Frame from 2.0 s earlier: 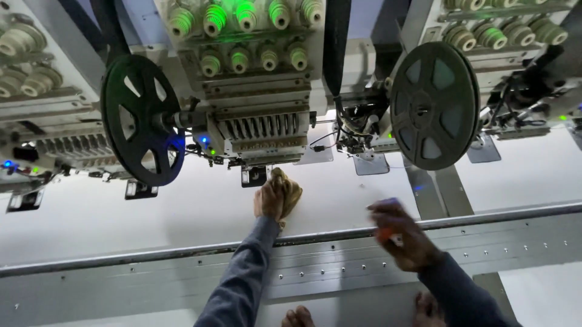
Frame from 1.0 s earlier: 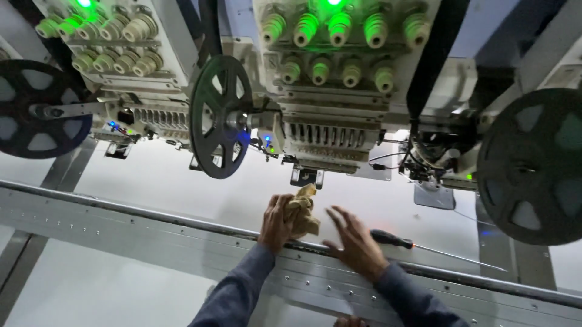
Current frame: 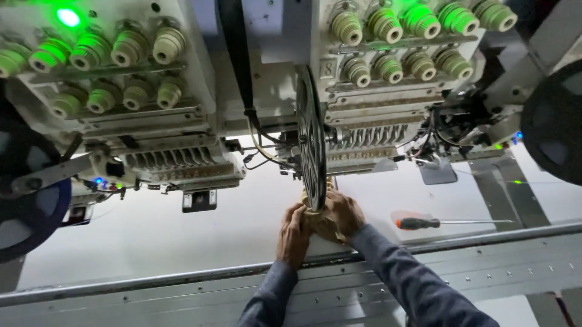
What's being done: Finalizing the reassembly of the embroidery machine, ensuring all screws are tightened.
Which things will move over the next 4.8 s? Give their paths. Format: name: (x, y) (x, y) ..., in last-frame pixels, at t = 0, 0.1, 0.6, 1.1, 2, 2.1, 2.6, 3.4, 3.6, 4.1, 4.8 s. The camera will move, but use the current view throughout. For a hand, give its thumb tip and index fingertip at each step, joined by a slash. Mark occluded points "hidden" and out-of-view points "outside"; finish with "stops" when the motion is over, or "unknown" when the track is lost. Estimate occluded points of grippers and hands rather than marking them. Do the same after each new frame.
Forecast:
tan cloth rag: (322, 221) (326, 223) (324, 220) (311, 219) (318, 210) (327, 214) (337, 206) (326, 205) (326, 204) (335, 212) (332, 236)
left hand: (308, 220)/(308, 207) (307, 219)/(307, 206) (309, 221)/(309, 210) (305, 224)/(305, 212) (307, 227)/(307, 220) (310, 227)/(308, 215) (310, 190)/(308, 189) (306, 184)/(305, 177) (309, 175)/(308, 175) (309, 191)/(309, 195) (286, 202)/(281, 203)
right hand: (319, 207)/(317, 199) (330, 200)/(324, 194) (330, 211)/(325, 193) (313, 201)/(316, 186) (315, 203)/(318, 198) (325, 206)/(328, 205) (352, 194)/(350, 185) (333, 195)/(338, 178) (334, 195)/(338, 181) (341, 200)/(342, 197) (323, 245)/(325, 214)

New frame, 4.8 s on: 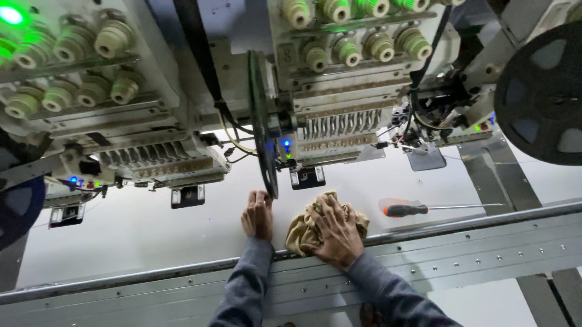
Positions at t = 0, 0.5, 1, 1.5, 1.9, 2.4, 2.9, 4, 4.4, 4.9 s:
tan cloth rag: (318, 227) (283, 235) (275, 230) (274, 229) (255, 226) (261, 222) (318, 185) (283, 203) (245, 205) (242, 215)
left hand: (273, 196)/(268, 197) (265, 206)/(264, 193) (304, 219)/(305, 209) (293, 217)/(300, 210) (260, 208)/(263, 207) (271, 230)/(266, 202) (299, 212)/(290, 194) (295, 204)/(291, 185) (260, 216)/(261, 198) (326, 242)/(328, 236)
right hand: (311, 237)/(310, 205) (295, 220)/(286, 200) (297, 185)/(305, 159) (301, 191)/(308, 167) (300, 207)/(305, 179) (309, 200)/(309, 175) (307, 201)/(320, 173) (305, 196)/(291, 181) (339, 240)/(335, 242) (338, 241)/(337, 241)

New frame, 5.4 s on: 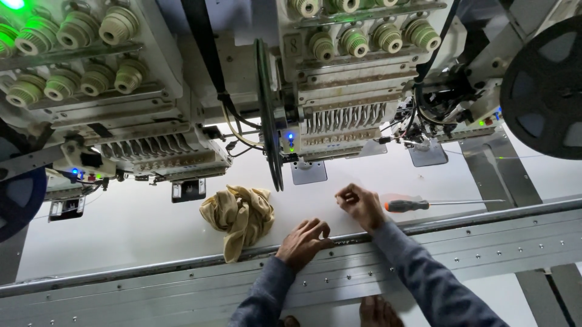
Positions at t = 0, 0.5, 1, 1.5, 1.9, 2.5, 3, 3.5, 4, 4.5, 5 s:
small metal screw: (338, 197) (322, 167) (320, 171) (320, 170) (322, 167) hidden hidden hidden hidden hidden hidden
left hand: (329, 250)/(335, 245) (326, 243)/(334, 243) (323, 238)/(323, 236) (310, 204)/(308, 190) (310, 198)/(309, 177) stops
right hand: (336, 200)/(337, 197) (320, 170)/(323, 165) (319, 173)/(323, 169) (320, 171)/(320, 167) (322, 169)/(323, 165) (325, 169)/(326, 167) (321, 172)/(323, 170) (322, 170)/(324, 168) stops

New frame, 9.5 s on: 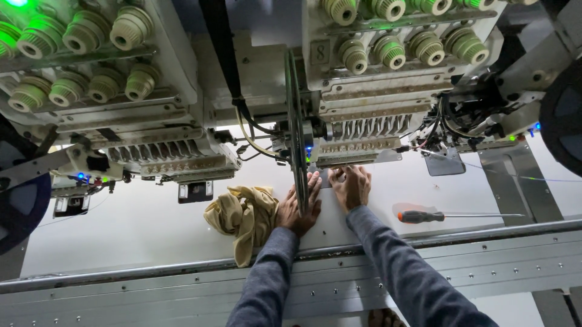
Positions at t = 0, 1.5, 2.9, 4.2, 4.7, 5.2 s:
left hand: (320, 201)/(321, 179) (313, 196)/(315, 179) (312, 195)/(310, 185) stops
right hand: (331, 170)/(339, 176) (322, 223)/(321, 220) (318, 175)/(317, 171) (315, 176)/(315, 170) stops

